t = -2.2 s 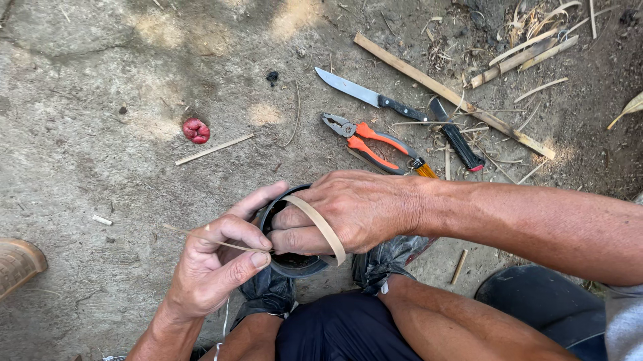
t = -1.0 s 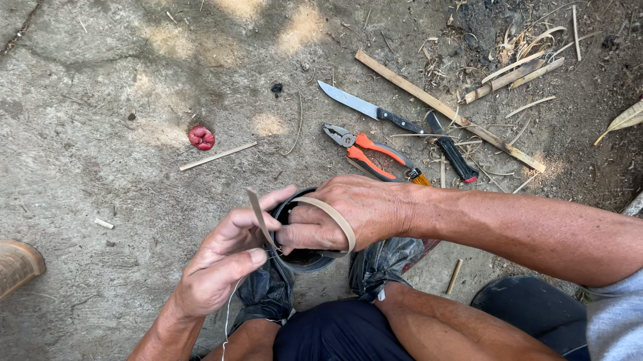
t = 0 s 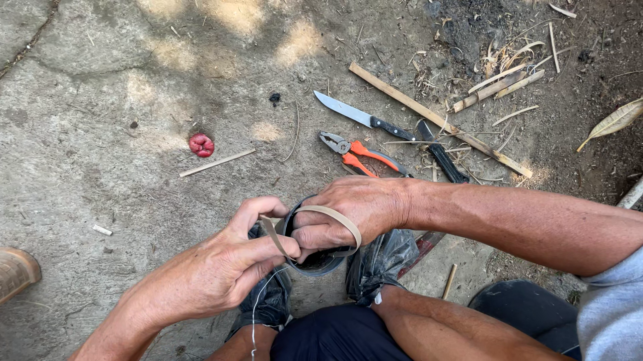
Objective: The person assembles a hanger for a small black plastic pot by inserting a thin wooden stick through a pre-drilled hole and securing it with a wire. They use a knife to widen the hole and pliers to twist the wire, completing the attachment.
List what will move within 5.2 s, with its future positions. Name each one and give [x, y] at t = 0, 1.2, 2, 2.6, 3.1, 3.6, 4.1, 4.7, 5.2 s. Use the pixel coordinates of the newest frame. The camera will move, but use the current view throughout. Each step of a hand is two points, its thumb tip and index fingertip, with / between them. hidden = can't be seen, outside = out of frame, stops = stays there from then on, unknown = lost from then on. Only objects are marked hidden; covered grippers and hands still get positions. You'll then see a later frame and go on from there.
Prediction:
small black plastic pot: [315, 238] [271, 155] [268, 174] [275, 178] [273, 180] [273, 181] stops
thin flat bamboo strip: [274, 237] [263, 217] [313, 233] [316, 240] [316, 240] [317, 251] [317, 270] [311, 269] [312, 284]
thin metal wire: [256, 299] [238, 214] [237, 228] [240, 230] [240, 232] [237, 234] [233, 239] stops
left hand: [275, 265]/[294, 255] [276, 195]/[275, 186] [283, 194]/[280, 173] [284, 198]/[288, 180] [282, 200]/[286, 183] [281, 200]/[285, 186] [277, 206]/[280, 190] [276, 202]/[281, 189] [279, 206]/[281, 188]
right hand: [313, 255]/[311, 243] [317, 221]/[304, 196] [310, 233]/[298, 221] [310, 232]/[293, 224] [303, 231]/[287, 223] [309, 237]/[287, 228] [316, 254]/[299, 243] [309, 257]/[295, 246] [304, 245]/[293, 232]

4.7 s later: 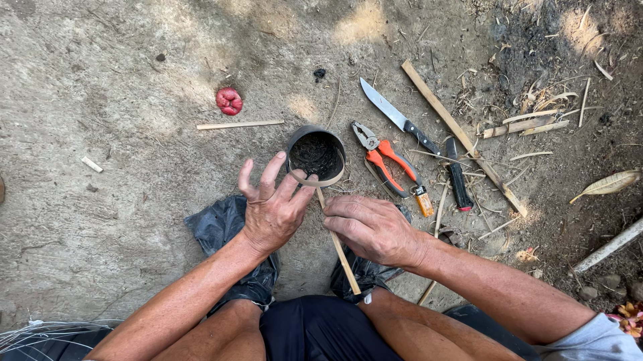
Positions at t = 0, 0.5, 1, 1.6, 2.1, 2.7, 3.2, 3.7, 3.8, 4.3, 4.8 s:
small black plastic pot: [315, 155] [317, 159] [315, 157] [315, 157] [318, 155] [324, 138] [325, 128] [327, 129] [327, 129] [327, 124] [324, 118]
thin flat bamboo strip: [339, 244] [334, 257] [336, 254] [334, 255] [335, 253] [367, 229] [418, 175] [410, 188] [402, 189] [394, 178] [280, 77]
thin metal wire: [265, 203] [268, 203] [292, 189] [293, 189] [293, 189] [330, 181] [346, 169] [346, 172] [344, 171] [344, 164] [341, 144]
left hand: [320, 175]/[328, 165] [320, 179]/[328, 164] [322, 175]/[328, 163] [324, 177]/[332, 162] [326, 174]/[335, 160] [328, 161]/[337, 152] [334, 164]/[338, 150] [333, 168]/[339, 153] [333, 167]/[339, 153] [334, 163]/[343, 145] [341, 140]/[335, 133]
right hand: [335, 233]/[328, 220] [329, 221]/[325, 207] [328, 215]/[324, 201] [328, 218]/[323, 203] [330, 216]/[327, 201] [341, 199]/[336, 185] [347, 167]/[349, 157] [348, 178]/[342, 165] [348, 180]/[342, 167] [350, 175]/[348, 154] [414, 123]/[419, 118]

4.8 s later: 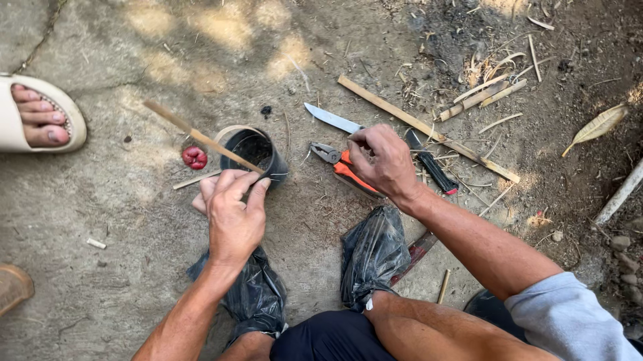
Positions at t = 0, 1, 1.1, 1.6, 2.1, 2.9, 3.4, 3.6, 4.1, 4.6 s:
small black plastic pot: [253, 157] [353, 147] [375, 147] [487, 138] [542, 119] [522, 133] [495, 144] [477, 166] [449, 213] [432, 235]
thin flat bamboo strip: [203, 137] [261, 3] outside outside outside [586, 22] [510, 33] [496, 62] [461, 119] [441, 150]
orange-handled pliers: [345, 165] [443, 176] [446, 182] [402, 225] [473, 255] [473, 255] [473, 255] [473, 255] [473, 255] [466, 251]
thin metal wire: [276, 174] [427, 98] [459, 90] [641, 52] outside [537, 178] [509, 187] hidden hidden hidden
left hand: [275, 172]/[268, 167] [348, 163]/[341, 158] [375, 156]/[363, 149] [490, 159]/[467, 144] [538, 161]/[534, 145] [529, 176]/[524, 165] [501, 182]/[489, 170] [475, 191]/[465, 183] [453, 221]/[447, 215] [440, 240]/[432, 231]
right hand: [337, 138]/[341, 132] [419, 183]/[430, 155] [423, 185]/[441, 159] [383, 218]/[389, 185] [558, 178]/[607, 161] [534, 207]/[552, 183] [501, 208]/[522, 205] [505, 221]/[520, 206] [483, 256]/[483, 242] [457, 251]/[452, 239]

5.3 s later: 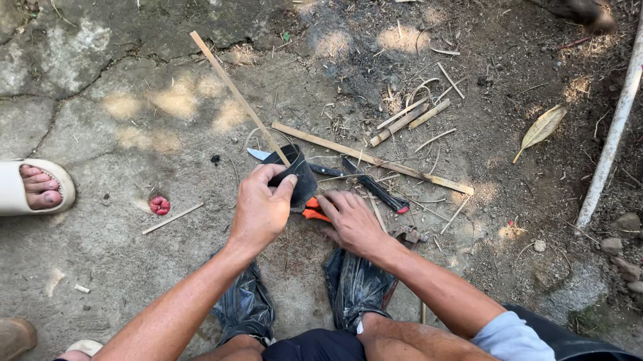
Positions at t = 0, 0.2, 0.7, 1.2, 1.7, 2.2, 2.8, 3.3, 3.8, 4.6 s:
small black plastic pot: [290, 176] [295, 169] [292, 136] [295, 138] [302, 140] [306, 140] [309, 145] [293, 142] [286, 144] [303, 151]
thin flat bamboo strip: [240, 98] [242, 87] [263, 95] [291, 149] [330, 183] [340, 186] [327, 189] [324, 153] [320, 180] [306, 177]
orange-handled pliers: [314, 209] [314, 207] [355, 212] [352, 214] [353, 213] [353, 214] [349, 229] [342, 208] [343, 201] [347, 224]
thin metal wire: [332, 178] [335, 166] [338, 169] [352, 178] [351, 178] [353, 178] [353, 181] [343, 179] [330, 159] [347, 182]
left hand: [296, 173]/[293, 170] [299, 171]/[298, 167] [308, 172]/[306, 162] [311, 180]/[312, 167] [312, 186]/[315, 169] [313, 187]/[320, 170] [314, 187]/[316, 175] [305, 180]/[306, 167] [301, 178]/[300, 167] [309, 187]/[314, 177]
right hand: [315, 229]/[305, 184] [321, 223]/[303, 181] [345, 227]/[349, 214] [351, 235]/[346, 223] [352, 233]/[350, 224] [349, 235]/[347, 221] [346, 271]/[343, 257] [358, 239]/[336, 196] [351, 223]/[349, 173] [349, 227]/[331, 236]

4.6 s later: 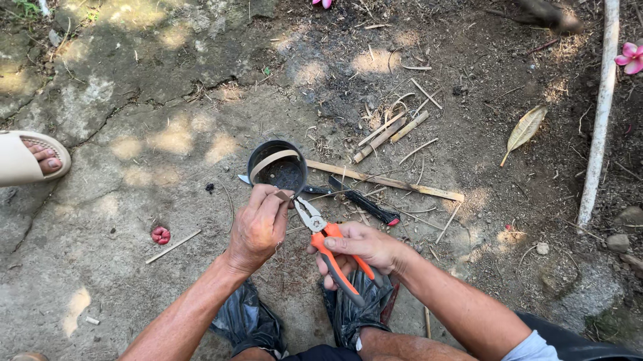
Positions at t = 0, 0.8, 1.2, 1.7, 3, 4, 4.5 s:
small black plastic pot: [277, 170] [259, 166] [266, 169] [278, 173] [260, 172] [268, 179] [253, 172]
thin flat bamboo strip: [282, 196] [301, 191] [313, 196] [302, 212] [295, 174] [284, 174] [287, 171]
orange-handled pliers: [327, 238] [324, 207] [329, 220] [327, 238] [329, 208] [332, 218] [327, 204]
thin metal wire: [323, 197] [308, 186] [315, 191] [327, 194] [306, 172] [318, 197] [307, 182]
left hand: [286, 204]/[289, 194] [282, 196]/[279, 185] [284, 202]/[283, 188] [291, 206]/[291, 196] [284, 200]/[281, 189] [288, 204]/[285, 194] [279, 200]/[276, 187]
right hand: [328, 241]/[315, 251] [331, 228]/[328, 177] [332, 240]/[322, 212] [324, 244]/[315, 254] [337, 226]/[332, 204] [338, 245]/[345, 209] [335, 226]/[332, 179]

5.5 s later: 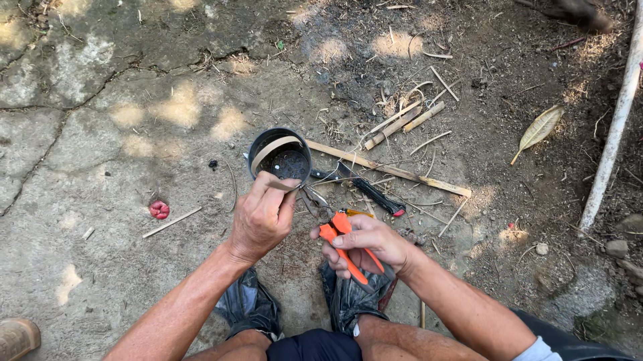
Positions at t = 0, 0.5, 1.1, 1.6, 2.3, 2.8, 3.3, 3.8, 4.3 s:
small black plastic pot: [279, 158] [290, 158] [274, 162] [262, 162] [260, 162] [259, 162] [259, 165] [266, 161] [281, 159]
thin flat bamboo strip: [285, 187] [288, 195] [277, 160] [286, 122] [301, 118] [301, 117] [302, 117] [309, 142] [285, 205]
orange-handled pliers: [336, 229] [338, 237] [336, 223] [347, 187] [342, 184] [341, 183] [340, 184] [342, 203] [347, 230]
thin metal wire: [334, 172] [341, 170] [317, 153] [299, 148] [297, 150] [298, 149] [297, 149] [327, 183] [335, 181]
left hand: [294, 192]/[295, 183] [300, 197]/[302, 185] [292, 193]/[289, 183] [289, 188]/[286, 177] [291, 186]/[285, 174] [291, 186]/[286, 174] [291, 188]/[286, 174] [292, 191]/[290, 176] [298, 199]/[302, 185]
right hand: [338, 241]/[314, 236] [345, 246]/[313, 244] [331, 239]/[336, 240] [369, 200]/[361, 162] [364, 194]/[356, 159] [365, 190]/[357, 156] [364, 190]/[363, 176] [348, 224]/[354, 204] [345, 251]/[350, 264]

